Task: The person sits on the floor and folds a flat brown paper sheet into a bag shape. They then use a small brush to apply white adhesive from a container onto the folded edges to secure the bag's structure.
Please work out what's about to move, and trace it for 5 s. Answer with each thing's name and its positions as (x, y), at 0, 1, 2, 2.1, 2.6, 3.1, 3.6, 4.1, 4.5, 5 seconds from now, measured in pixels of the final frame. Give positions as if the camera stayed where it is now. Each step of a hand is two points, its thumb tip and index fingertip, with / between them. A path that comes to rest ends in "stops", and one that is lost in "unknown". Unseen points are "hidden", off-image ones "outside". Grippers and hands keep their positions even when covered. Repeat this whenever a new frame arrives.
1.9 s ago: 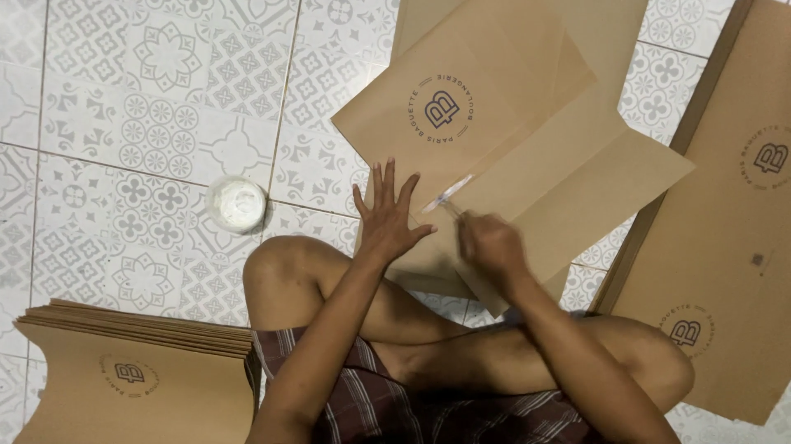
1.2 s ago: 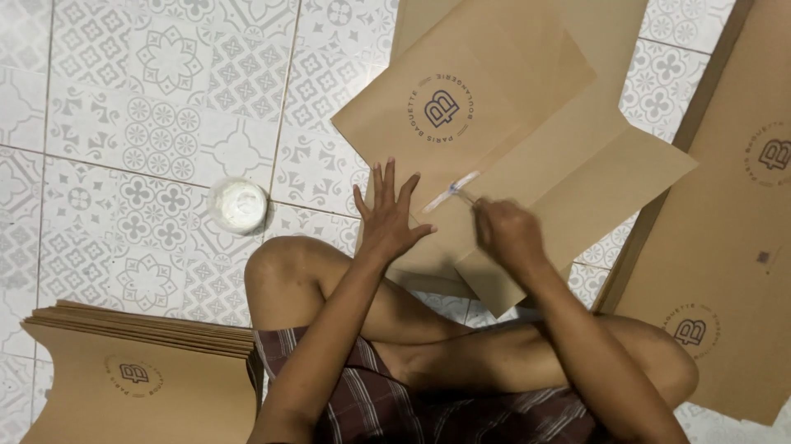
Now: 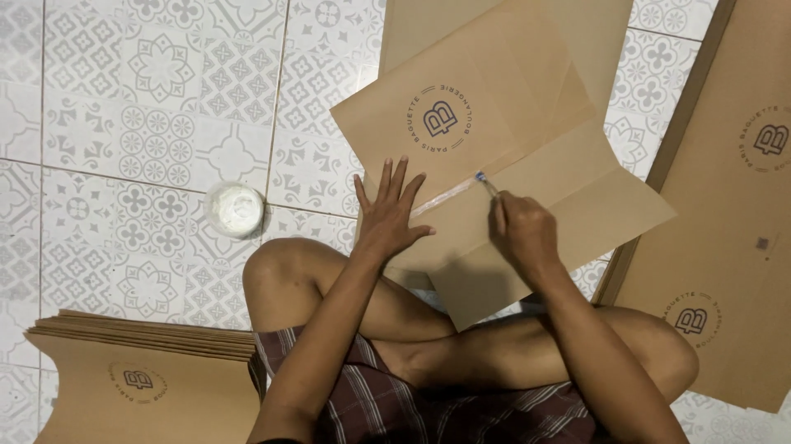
small brush with blue head: (492, 190) (474, 199) (506, 181) (477, 199) (519, 173) (486, 194) (497, 187) (480, 198) (509, 182) (457, 216)
left hand: (435, 232)/(423, 176) (434, 233)/(423, 176) (435, 232)/(423, 176) (435, 233)/(422, 177) (435, 233)/(422, 177) (436, 232)/(422, 176) (436, 232)/(423, 176) (436, 232)/(423, 176) (424, 240)/(418, 176) (397, 183)/(351, 154)
right hand: (500, 201)/(501, 210) (484, 210)/(485, 209) (511, 194)/(514, 191) (484, 213)/(486, 210) (524, 186)/(525, 190) (493, 210)/(491, 210) (509, 199)/(505, 207) (490, 213)/(488, 213) (524, 196)/(520, 190) (473, 219)/(469, 216)

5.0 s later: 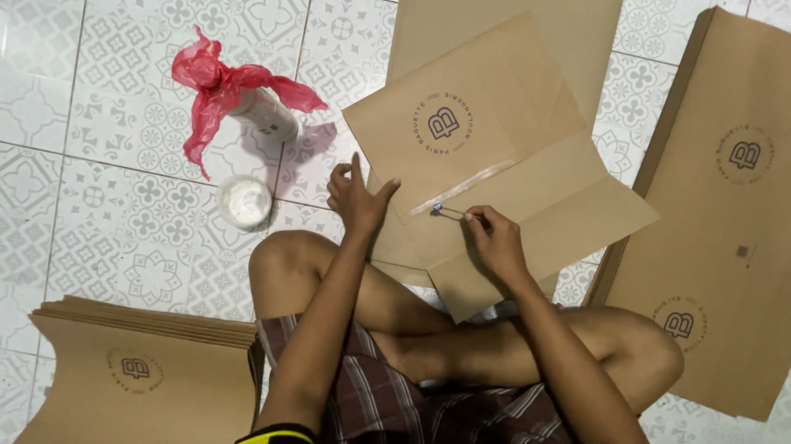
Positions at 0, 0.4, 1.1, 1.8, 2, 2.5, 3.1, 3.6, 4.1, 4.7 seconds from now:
small brush with blue head: (455, 213) (448, 224) (456, 231) (426, 241) (437, 232) (423, 242) (427, 248) (444, 237) (422, 253) (423, 252)
left hand: (398, 183)/(357, 155) (383, 182)/(366, 156) (410, 193)/(399, 182) (401, 204)/(402, 198) (403, 204)/(405, 198) (404, 205)/(405, 199) (405, 199)/(406, 190) (404, 198)/(403, 187) (401, 197)/(399, 188) (409, 199)/(407, 195)
right hand: (470, 216)/(466, 214) (464, 226)/(460, 224) (472, 240)/(466, 236) (434, 250)/(432, 240) (445, 242)/(444, 234) (431, 249)/(429, 241) (437, 257)/(435, 246) (454, 247)/(452, 236) (429, 263)/(429, 251) (434, 258)/(431, 249)

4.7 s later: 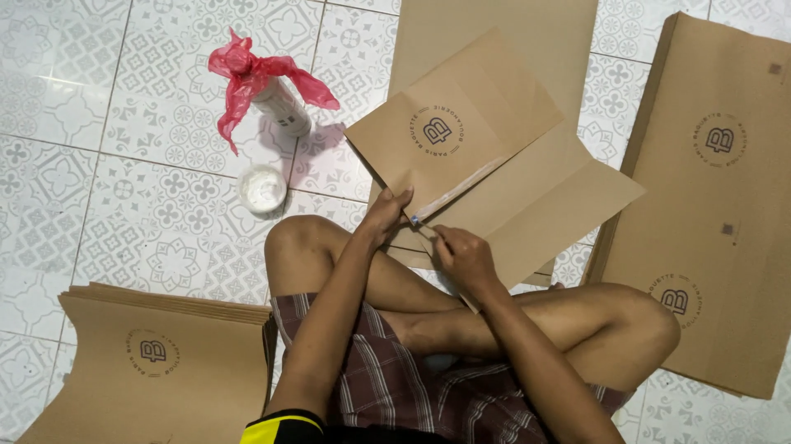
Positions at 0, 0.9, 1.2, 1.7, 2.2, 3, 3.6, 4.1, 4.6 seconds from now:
small brush with blue head: (428, 232) (438, 224) (448, 211) (529, 158) (512, 163) (495, 177) (495, 180) (528, 152) (527, 151)
left hand: (413, 186)/(411, 186) (420, 190)/(413, 191) (405, 195)/(381, 182) (459, 163)/(477, 140) (480, 157)/(497, 138) stops
right hand: (438, 237)/(435, 229) (448, 229)/(445, 224) (460, 219)/(456, 211) (539, 164)/(538, 162) (519, 171)/(519, 169) (506, 186)/(505, 187) (499, 185)/(499, 195) (536, 157)/(533, 158) (536, 164)/(535, 159)

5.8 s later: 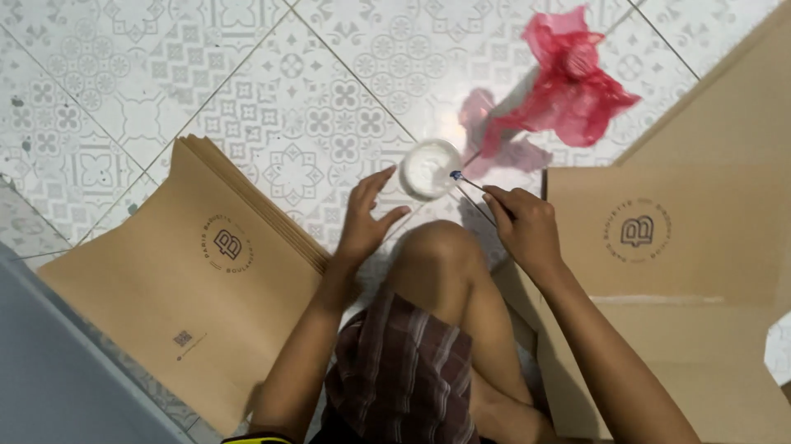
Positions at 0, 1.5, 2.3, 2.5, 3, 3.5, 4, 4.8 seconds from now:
small brush with blue head: (475, 185) (438, 174) (439, 183) (450, 180) (658, 313) (771, 340) (785, 329) (782, 320)
left hand: (411, 209)/(394, 168) (437, 197)/(413, 159) (437, 202)/(412, 161) (435, 206)/(409, 162) (401, 217)/(392, 191) (692, 304)/(716, 306) (679, 282)/(708, 265) (672, 280)/(700, 263)
right hand: (490, 196)/(488, 191) (448, 181)/(447, 184) (449, 191)/(446, 187) (463, 189)/(458, 182) (670, 334)/(665, 323) (779, 353)/(775, 345) (789, 345)/(785, 336) (786, 338)/(781, 330)

